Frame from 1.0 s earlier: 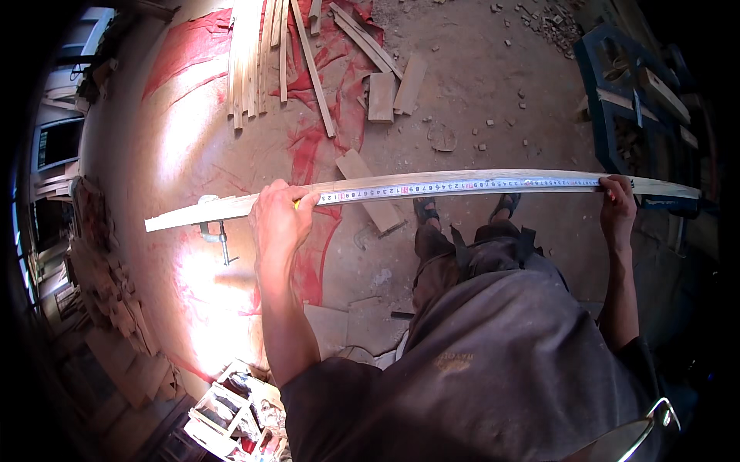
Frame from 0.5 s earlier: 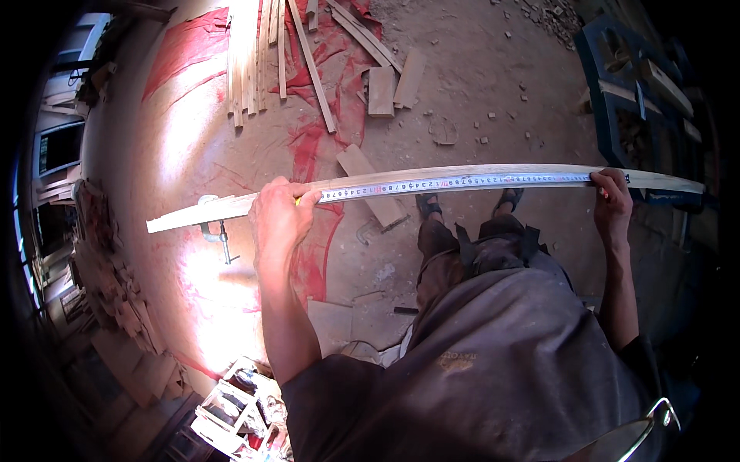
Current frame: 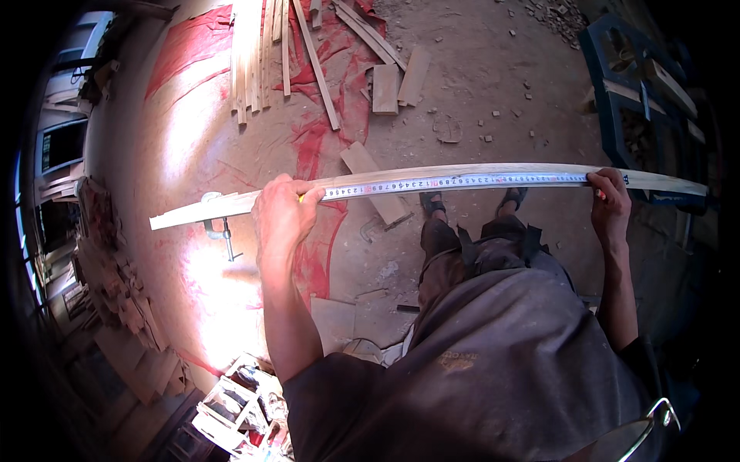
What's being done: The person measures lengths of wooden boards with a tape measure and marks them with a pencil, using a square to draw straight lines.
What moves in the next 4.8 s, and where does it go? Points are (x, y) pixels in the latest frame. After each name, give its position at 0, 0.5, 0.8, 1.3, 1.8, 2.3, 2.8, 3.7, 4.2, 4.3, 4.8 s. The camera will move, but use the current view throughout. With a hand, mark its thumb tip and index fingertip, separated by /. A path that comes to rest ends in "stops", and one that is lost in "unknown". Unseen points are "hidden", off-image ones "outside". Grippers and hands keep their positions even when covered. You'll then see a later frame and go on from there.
right hand: (593, 182)/(590, 177) (607, 181)/(603, 177) stops

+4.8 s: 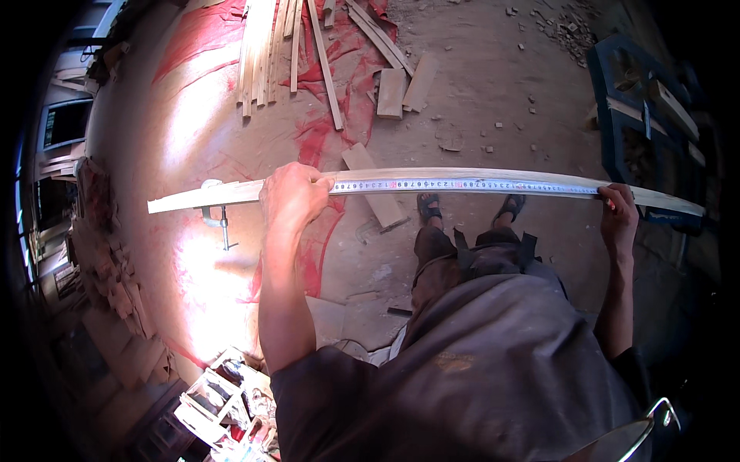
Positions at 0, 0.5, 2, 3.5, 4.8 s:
yellow tape measure with white blade: (462, 184) (494, 186) (500, 186) (495, 189) (531, 201)
red carpenter pencil: (612, 206) (662, 218) (626, 188) (625, 194) (617, 235)
left hand: (329, 181)/(324, 182) (319, 183)/(310, 188) (291, 183)/(288, 184) (287, 186)/(285, 185) (350, 197)/(347, 196)
right hand: (607, 197)/(602, 189) (659, 197)/(643, 180) (609, 197)/(604, 197) (611, 193)/(607, 190) (615, 220)/(619, 213)

